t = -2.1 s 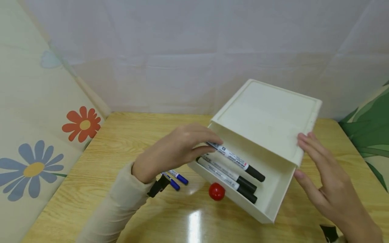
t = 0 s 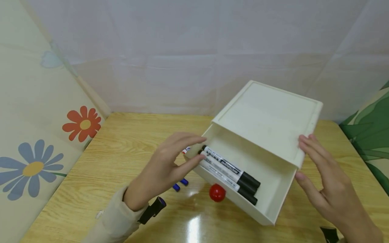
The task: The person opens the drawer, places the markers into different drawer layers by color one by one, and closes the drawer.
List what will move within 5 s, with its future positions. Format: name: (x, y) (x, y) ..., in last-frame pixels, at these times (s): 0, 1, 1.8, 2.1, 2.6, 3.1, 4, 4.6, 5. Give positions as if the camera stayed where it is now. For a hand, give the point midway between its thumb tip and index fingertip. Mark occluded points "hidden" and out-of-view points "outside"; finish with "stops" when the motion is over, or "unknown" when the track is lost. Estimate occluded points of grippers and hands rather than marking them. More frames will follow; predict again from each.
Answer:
white top drawer with red knob: (238, 181) (238, 181) (238, 181) (237, 181) (241, 175) (244, 167) (247, 159) (249, 154) (250, 152)
left hand: (207, 151) (203, 172) (224, 197) (225, 197) (228, 187) (236, 176) (243, 164) (246, 159) (248, 156)

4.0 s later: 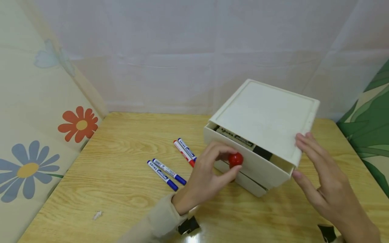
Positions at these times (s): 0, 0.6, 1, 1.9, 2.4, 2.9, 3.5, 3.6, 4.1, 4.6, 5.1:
white middle drawer with red knob: (244, 171) (244, 171) (244, 171) (244, 171) (245, 166) (245, 166) (241, 170) (241, 170) (238, 175) stops
left hand: (242, 161) (246, 156) (247, 153) (241, 158) (241, 168) (242, 169) (238, 176) (237, 178) (233, 186) (231, 188) (231, 188)

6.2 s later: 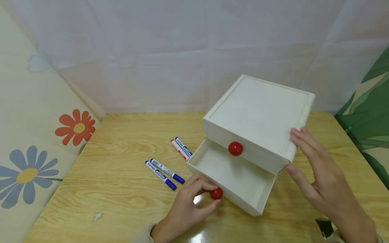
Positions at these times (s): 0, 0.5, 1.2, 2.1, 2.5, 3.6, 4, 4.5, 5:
left hand: (222, 198) (218, 198) (185, 172) (176, 149) (175, 144) (178, 145) (178, 148) (179, 153) (176, 154)

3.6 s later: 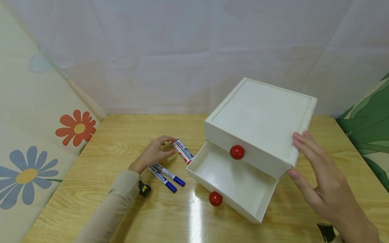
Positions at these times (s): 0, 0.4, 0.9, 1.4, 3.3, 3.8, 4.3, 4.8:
white marker with red cap: (182, 153) (181, 156) (181, 158) (180, 159) (185, 151) (203, 168) (218, 181) (222, 188)
left hand: (178, 147) (178, 150) (179, 155) (176, 155) (173, 147) (190, 161) (205, 170) (213, 176)

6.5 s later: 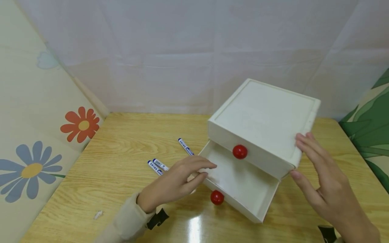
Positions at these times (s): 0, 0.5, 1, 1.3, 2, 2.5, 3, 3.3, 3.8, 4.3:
white middle drawer with red knob: (232, 186) (232, 186) (232, 186) (232, 186) (233, 184) (237, 176) (240, 170) (242, 167) stops
left hand: (215, 173) (213, 177) (207, 182) (210, 190) (223, 199) (229, 185) (235, 174) (238, 170) (239, 168) (235, 171)

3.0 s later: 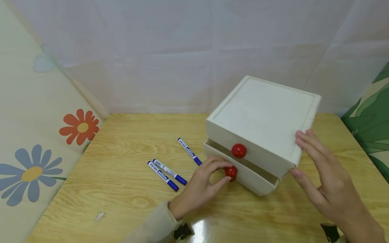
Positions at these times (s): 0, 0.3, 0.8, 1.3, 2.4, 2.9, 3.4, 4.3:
white bottom drawer with red knob: hidden (240, 180) (240, 180) (240, 180) (239, 178) (237, 179) (234, 182) (232, 187)
left hand: (235, 174) (238, 169) (239, 167) (235, 170) (237, 180) (236, 185) (231, 193) (227, 203)

